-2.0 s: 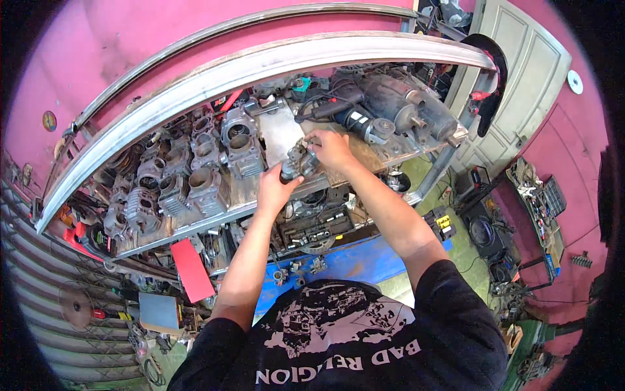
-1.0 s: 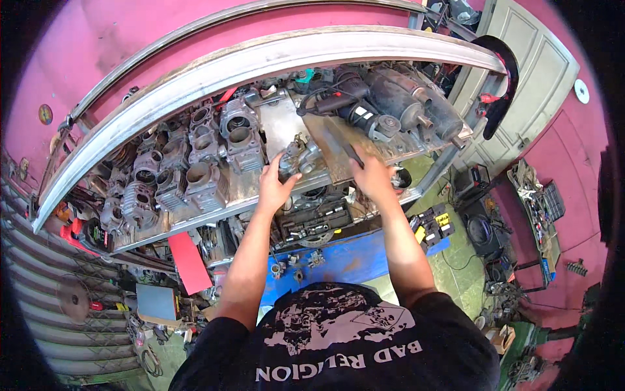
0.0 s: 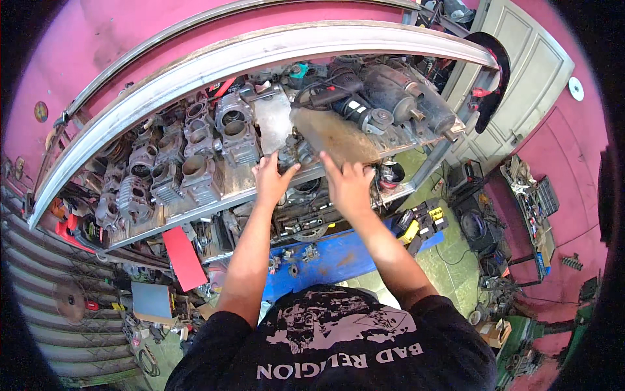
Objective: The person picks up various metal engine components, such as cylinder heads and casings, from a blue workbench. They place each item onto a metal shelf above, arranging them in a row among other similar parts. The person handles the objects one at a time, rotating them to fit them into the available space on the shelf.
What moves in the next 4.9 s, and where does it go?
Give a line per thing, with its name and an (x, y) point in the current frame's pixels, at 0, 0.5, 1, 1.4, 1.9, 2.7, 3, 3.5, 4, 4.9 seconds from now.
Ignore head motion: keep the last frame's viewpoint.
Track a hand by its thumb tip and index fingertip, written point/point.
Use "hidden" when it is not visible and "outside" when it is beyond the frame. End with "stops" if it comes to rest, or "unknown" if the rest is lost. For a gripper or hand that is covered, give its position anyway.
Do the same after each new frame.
silver carburetor with dark cap: (295, 153) (296, 151) (295, 152) (296, 153) (300, 154) (289, 140) (275, 136) (295, 133) (295, 137) (295, 147)
long dark wire brush: (312, 139) (298, 140) (326, 168) (320, 172) (299, 159) (308, 189) (312, 178) (319, 127) (319, 130) (324, 146)
left hand: (299, 168)/(279, 151) (300, 168)/(280, 152) (300, 167)/(279, 152) (301, 170)/(281, 151) (298, 172)/(280, 152) (287, 152)/(279, 164) (286, 134)/(265, 141) (308, 143)/(291, 128) (308, 149)/(286, 126) (304, 164)/(280, 134)
right hand: (332, 177)/(326, 153) (317, 176)/(310, 151) (333, 190)/(332, 159) (328, 209)/(330, 182) (313, 198)/(308, 170) (318, 225)/(321, 200) (322, 212)/(326, 184) (330, 155)/(335, 132) (334, 163)/(327, 135) (337, 178)/(334, 149)

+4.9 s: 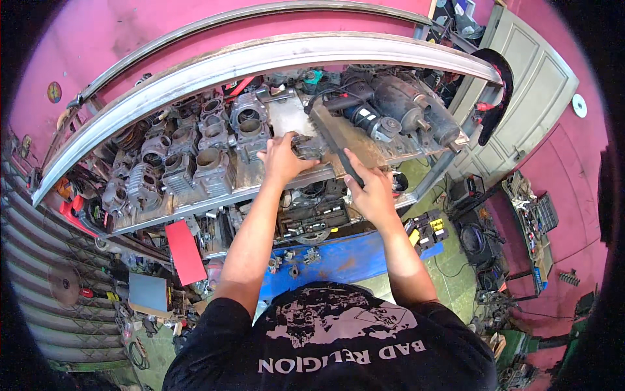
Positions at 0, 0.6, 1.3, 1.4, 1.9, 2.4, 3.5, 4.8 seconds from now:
silver carburetor with dark cap: (307, 148) (299, 147) (296, 146) (297, 147) (297, 148) (298, 148) (299, 157) (255, 164)
long dark wire brush: (337, 147) (322, 134) (302, 125) (308, 127) (302, 140) (305, 144) (322, 142) (322, 142)
left hand: (315, 164)/(294, 134) (310, 163)/(286, 139) (306, 158)/(283, 138) (303, 161)/(285, 144) (303, 159)/(286, 144) (304, 160)/(288, 147) (300, 174)/(283, 156) (251, 178)/(243, 172)
right hand: (347, 178)/(346, 151) (330, 155)/(331, 141) (314, 141)/(308, 125) (318, 156)/(314, 135) (318, 171)/(311, 147) (318, 175)/(312, 150) (313, 150)/(322, 140) (260, 168)/(268, 150)

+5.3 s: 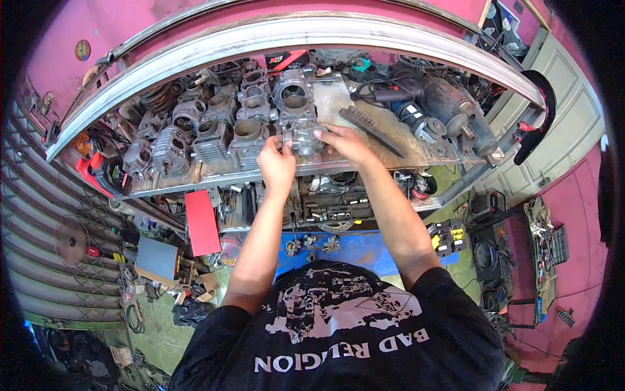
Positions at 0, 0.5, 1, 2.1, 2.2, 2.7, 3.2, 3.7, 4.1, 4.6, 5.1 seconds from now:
long dark wire brush: (372, 131) (372, 131) (372, 131) (372, 131) (372, 131) (372, 131) (372, 131) (372, 131) (372, 131) (374, 127) (395, 136)
small carburetor with round bore: (331, 244) (331, 244) (331, 244) (331, 244) (331, 244) (331, 244) (333, 247) (344, 236) (354, 192) (355, 142) (361, 135)
left hand: (291, 143)/(284, 141) (288, 159)/(280, 156) (284, 157)/(277, 154) (301, 231)/(294, 222) (301, 248)/(295, 239) (322, 270)/(314, 261) (333, 255)/(323, 252) (339, 251)/(334, 239) (362, 209)/(342, 177) (367, 154)/(344, 139) (368, 150)/(348, 130)
right hand: (316, 138)/(317, 130) (311, 159)/(315, 142) (311, 158)/(314, 139) (342, 229)/(341, 216) (346, 251)/(346, 239) (341, 269)/(347, 258) (335, 251)/(338, 254) (351, 252)/(351, 245) (370, 207)/(368, 201) (382, 150)/(386, 139) (395, 157)/(405, 146)

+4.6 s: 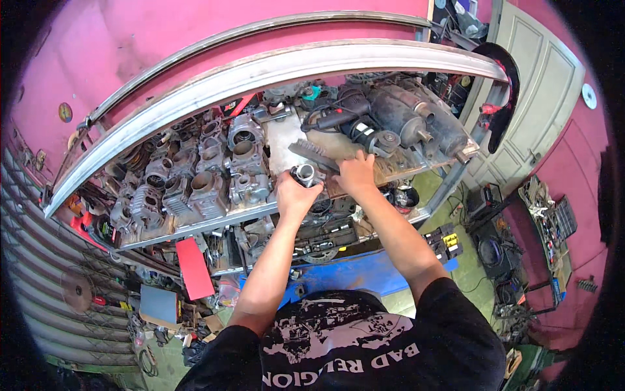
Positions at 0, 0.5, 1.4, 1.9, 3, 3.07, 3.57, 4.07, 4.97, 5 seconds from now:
long dark wire brush: (318, 156) (338, 161) (318, 155) (332, 161) (318, 158) (320, 158) (310, 163) (310, 169) (332, 192) (338, 193)
small carburetor with round bore: (305, 175) (311, 166) (313, 168) (314, 167) (310, 176) (311, 176) (312, 181) (320, 166) stops
left hand: (319, 184)/(294, 174) (321, 180)/(299, 164) (326, 180)/(300, 161) (324, 181)/(296, 159) (319, 188)/(288, 168) (319, 194)/(293, 174) (321, 191)/(305, 178) (327, 189)/(318, 180) (320, 188)/(310, 177) (320, 188)/(310, 176)
right hand: (336, 176)/(339, 164) (348, 181)/(358, 167) (327, 171)/(328, 156) (339, 180)/(343, 166) (332, 187)/(327, 165) (333, 193)/(329, 170) (326, 188)/(318, 169) (318, 192)/(314, 179) (351, 216)/(346, 194) (356, 214)/(352, 192)

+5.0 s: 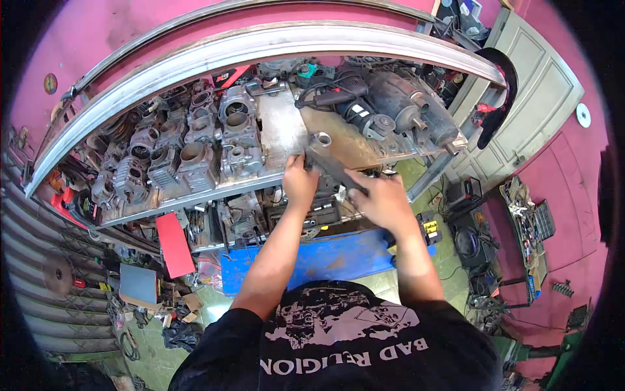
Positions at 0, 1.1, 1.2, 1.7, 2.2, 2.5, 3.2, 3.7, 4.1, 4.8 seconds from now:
long dark wire brush: (338, 171) (346, 141) (350, 154) (334, 160) (333, 157) (327, 152) (322, 153) (344, 153) (316, 141) (316, 152)
small carburetor with round bore: (317, 147) (315, 149) (314, 148) (307, 136) (310, 141) (315, 142) (316, 140) (307, 147) (300, 137) (305, 141)
left hand: (316, 165)/(307, 152) (301, 151)/(297, 143) (300, 150)/(296, 143) (297, 142)/(295, 149) (303, 147)/(302, 148) (306, 148)/(305, 153) (304, 147)/(303, 155) (290, 148)/(292, 153) (293, 147)/(291, 148) (294, 148)/(292, 155)
right hand: (355, 193)/(352, 171) (351, 163)/(345, 141) (354, 176)/(352, 153) (333, 185)/(342, 162) (327, 187)/(336, 163) (325, 190)/(327, 164) (328, 188)/(326, 165) (341, 184)/(346, 158) (317, 176)/(318, 150) (317, 191)/(319, 165)

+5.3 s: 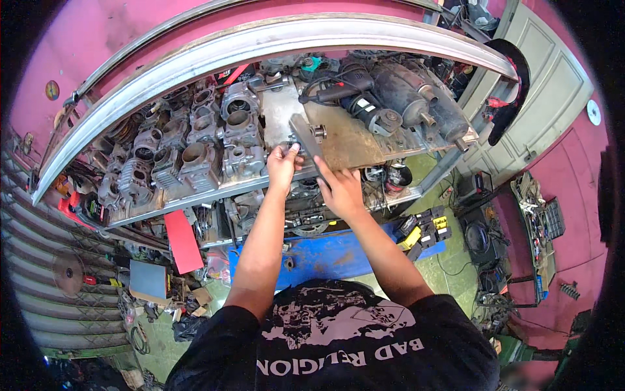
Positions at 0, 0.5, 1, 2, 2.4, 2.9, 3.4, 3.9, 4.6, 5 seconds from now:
long dark wire brush: (310, 146) (300, 130) (327, 149) (352, 153) (343, 129) (349, 131) stops
small carburetor with round bore: (307, 136) (308, 134) (302, 137) (300, 133) (304, 136) (301, 139) (306, 128) (297, 118) (285, 117) (279, 101)
left hand: (297, 142)/(294, 150) (297, 143)/(295, 152) (299, 141)/(294, 153) (293, 135)/(290, 148) (300, 147)/(291, 148) (298, 161)/(300, 154) (302, 134)/(303, 118) (305, 132)/(294, 125) (297, 146)/(285, 124) (287, 124)/(274, 106)
right hand: (321, 180)/(319, 155) (320, 161)/(312, 138) (329, 171)/(329, 145) (356, 177)/(356, 153) (348, 148)/(341, 135) (319, 145)/(307, 127) (316, 134)/(313, 121) (301, 116)/(301, 115) (292, 127)/(290, 123) (280, 107)/(278, 105)

